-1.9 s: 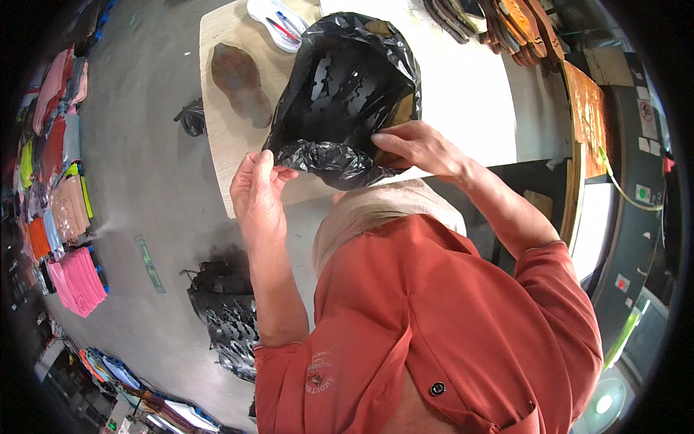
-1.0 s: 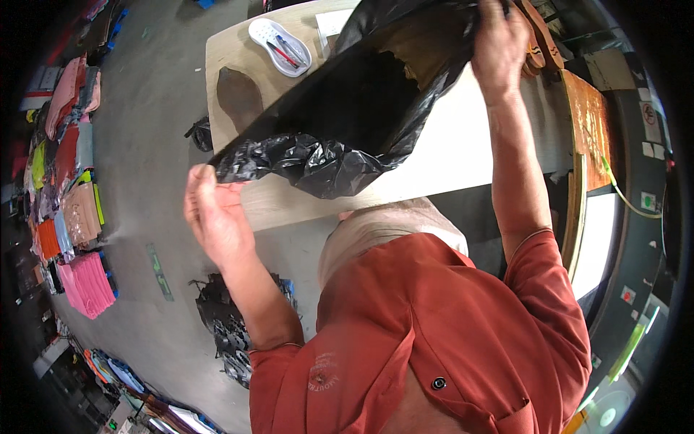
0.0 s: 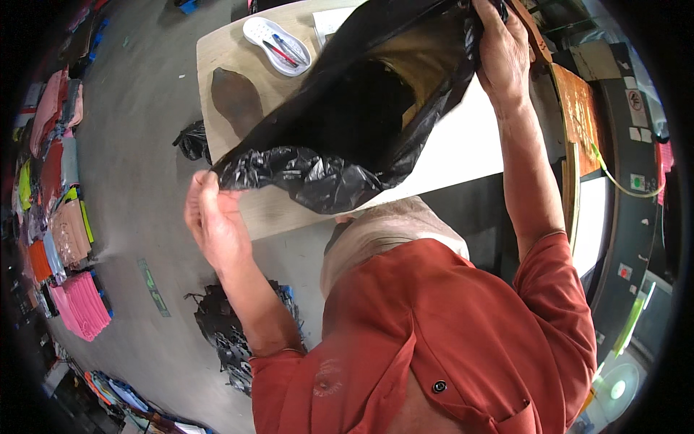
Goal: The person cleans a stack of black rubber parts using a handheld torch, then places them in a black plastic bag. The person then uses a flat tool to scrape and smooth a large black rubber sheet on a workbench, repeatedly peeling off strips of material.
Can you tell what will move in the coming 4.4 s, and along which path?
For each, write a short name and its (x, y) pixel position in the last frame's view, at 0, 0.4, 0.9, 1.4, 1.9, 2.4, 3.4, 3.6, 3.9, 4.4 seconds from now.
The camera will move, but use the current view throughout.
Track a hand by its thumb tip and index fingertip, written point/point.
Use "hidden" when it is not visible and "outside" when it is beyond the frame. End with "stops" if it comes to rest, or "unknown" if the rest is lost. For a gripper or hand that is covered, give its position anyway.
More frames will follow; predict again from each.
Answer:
black plastic bag: (352, 114) (338, 127) (377, 126) (533, 167) stops
green nozzle on a hose: (596, 154) (596, 154) (596, 154) (596, 154) (596, 154) (614, 180) (658, 200) (657, 197) (660, 215) (660, 215)
left hand: (200, 179)/(210, 177) (205, 196)/(216, 195) (429, 336)/(447, 273) (635, 310)/(636, 307) (655, 243)/(657, 239) (615, 181)/(616, 177) (661, 196)/(661, 196) (656, 191)/(660, 188) (646, 225)/(651, 220) (566, 294)/(575, 291)
right hand: outside (428, 38)/(419, 29) (461, 160)/(457, 140) (538, 264)/(533, 259) (558, 285)/(559, 284) (565, 275)/(567, 275) (569, 268)/(568, 271) (570, 266)/(568, 269) (572, 258)/(572, 260) (558, 342)/(557, 342)

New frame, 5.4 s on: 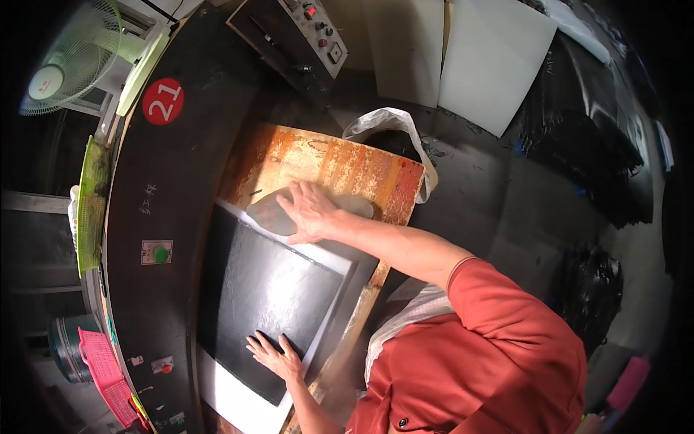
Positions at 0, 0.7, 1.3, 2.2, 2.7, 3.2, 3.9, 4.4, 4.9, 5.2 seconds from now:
sole-shaped metal cutting die: (307, 212) (290, 241) (286, 294) (270, 302) (245, 337) (253, 336) (271, 342) hidden hidden hidden
large black rubber sheet: (269, 302) (269, 302) (269, 302) (273, 306) (288, 303) stops
sliding wooden tray with white cutting board: (266, 336) (266, 336) (266, 336) (266, 336) (266, 336) (266, 336) (303, 348) (308, 353) (297, 362) (294, 372)
left hand: (281, 337)/(255, 332) (264, 363)/(250, 363) (263, 370)/(247, 364) (258, 378)/(240, 375) (260, 380)/(240, 375) (262, 385)/(243, 380) (309, 393)/(303, 394) (294, 393)/(294, 397) (288, 390)/(290, 394) (288, 389)/(289, 393)
right hand: (292, 239)/(283, 194) (296, 275)/(251, 257) (298, 311)/(257, 327) (271, 351)/(249, 328) (255, 377)/(233, 366) (269, 383)/(235, 360) (279, 383)/(248, 361) (246, 317)/(259, 313) (307, 327)/(314, 324) (307, 325)/(316, 320)

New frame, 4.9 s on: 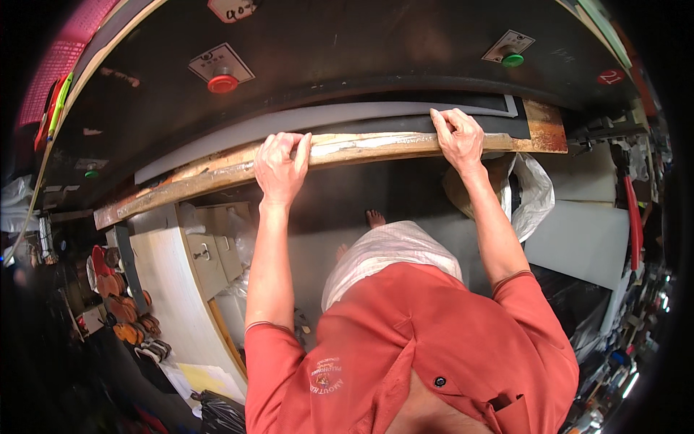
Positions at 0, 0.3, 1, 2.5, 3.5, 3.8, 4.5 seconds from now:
sole-shaped metal cutting die: hidden hidden (319, 118) (374, 161) (374, 161) (374, 161) (358, 200)
large black rubber sheet: (387, 89) (387, 89) (387, 89) (387, 89) (387, 89) (387, 89) (399, 227)
sliding wooden tray with white cutting board: (325, 132) (321, 134) (306, 208) (358, 244) (364, 260) (365, 267) (358, 297)
left hand: (307, 137)/(300, 143) (308, 136)/(301, 141) (291, 208)/(285, 186) (343, 283)/(338, 288) (340, 269)/(331, 273) (342, 286)/(335, 289) (310, 311)/(313, 309)
right hand: (433, 114)/(439, 120) (435, 113)/(442, 121) (299, 187)/(316, 130) (418, 210)/(431, 186) (455, 233)/(459, 235) (453, 245)/(458, 246) (375, 306)/(387, 280)

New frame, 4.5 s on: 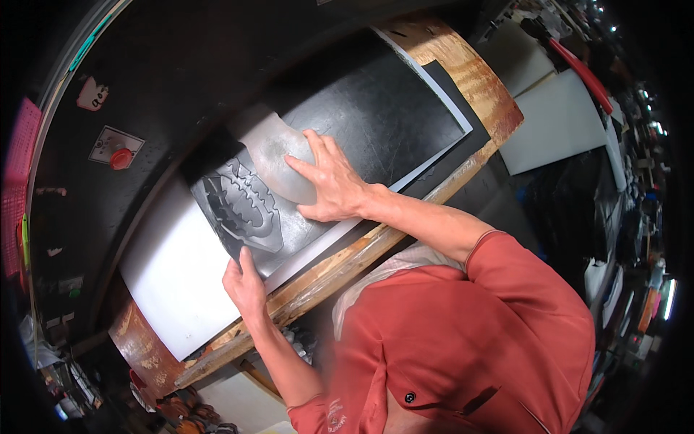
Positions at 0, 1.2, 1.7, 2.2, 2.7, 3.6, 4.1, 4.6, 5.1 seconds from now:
sole-shaped metal cutting die: (278, 154) (333, 112) (326, 115) hidden hidden (373, 178) (457, 177) (438, 168) (461, 194)
sliding wooden tray with white cutting board: (287, 201) (287, 201) (288, 207) (345, 232) (370, 229) (411, 305) (411, 305) (395, 290) (402, 303)
left hand: (244, 245)/(253, 247) (276, 222)/(254, 207) (332, 256)/(330, 264) (316, 245)/(314, 262) (313, 239)/(310, 259) (402, 269)/(392, 260) unknown
right hand: (305, 202)/(291, 158) (353, 160)/(337, 116) (346, 154)/(335, 111) (426, 123)/(429, 126) (414, 166)/(418, 164) (411, 238)/(413, 192) (473, 230)/(471, 185) (463, 220)/(462, 188) (475, 208)/(485, 190)

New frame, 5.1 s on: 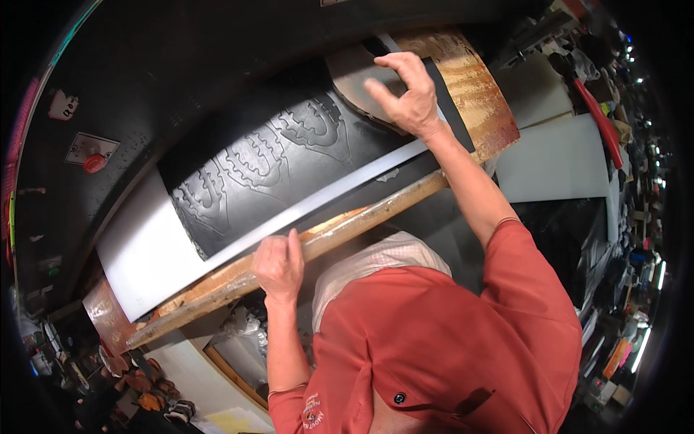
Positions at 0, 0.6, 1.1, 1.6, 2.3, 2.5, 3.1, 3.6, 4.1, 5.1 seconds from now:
sole-shaped metal cutting die: (367, 85) hidden hidden (403, 144) (427, 187) (459, 187) (508, 181) (510, 192) stops
large black rubber sheet: (291, 152) (291, 152) (291, 152) (291, 152) (291, 152) (291, 152) (351, 258) (352, 276) (346, 278) (351, 272)
sliding wooden tray with white cutting board: (266, 190) (308, 212) (304, 209) (302, 261) (316, 294) stops
notched black rubber cutout: (204, 201) (204, 201) (204, 201) (204, 201) (204, 201) (204, 201) (204, 201) (204, 201) (257, 210) (256, 207)
left hand: (291, 232)/(286, 245) (279, 221)/(274, 236) (281, 218)/(274, 235) (321, 274)/(316, 287) (373, 341)/(370, 349) (363, 348)/(362, 355) (267, 347)/(250, 339) (283, 349)/(274, 339) (280, 349)/(275, 330) (275, 328)/(275, 314)
right hand: (368, 83)/(378, 60) (396, 147)/(402, 150) (391, 147)/(394, 146) (423, 201)/(428, 205) (435, 228)/(441, 177) (465, 219)/(457, 171) (499, 193)/(510, 168) (311, 347)/(302, 331) (289, 321)/(289, 317) (282, 327)/(273, 305)

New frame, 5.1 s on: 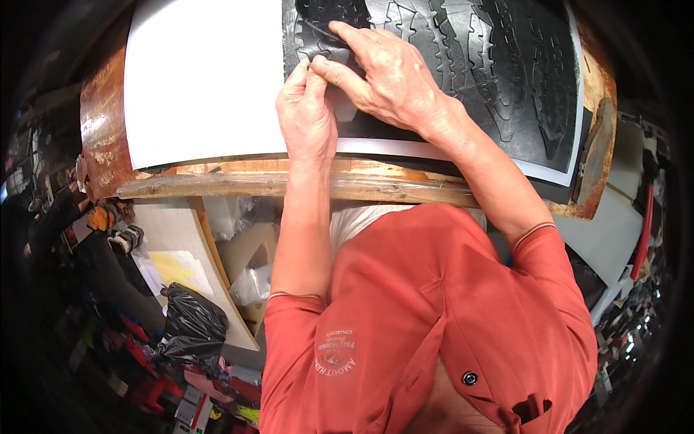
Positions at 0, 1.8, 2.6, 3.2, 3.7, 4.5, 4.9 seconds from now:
large black rubber sheet: (439, 76) (435, 51) stops
notched black rubber cutout: (331, 24) (363, 9) outside outside outside outside outside
U-shaped notched black rubber strip: (309, 52) (322, 11) (336, 25) (348, 44) (347, 46) (346, 42) (349, 16)
left hand: (314, 63)/(326, 50) outside outside outside outside outside (358, 25)/(335, 4)
right hand: (328, 63)/(338, 30) outside outside outside outside (461, 7)/(470, 3) (469, 8)/outside

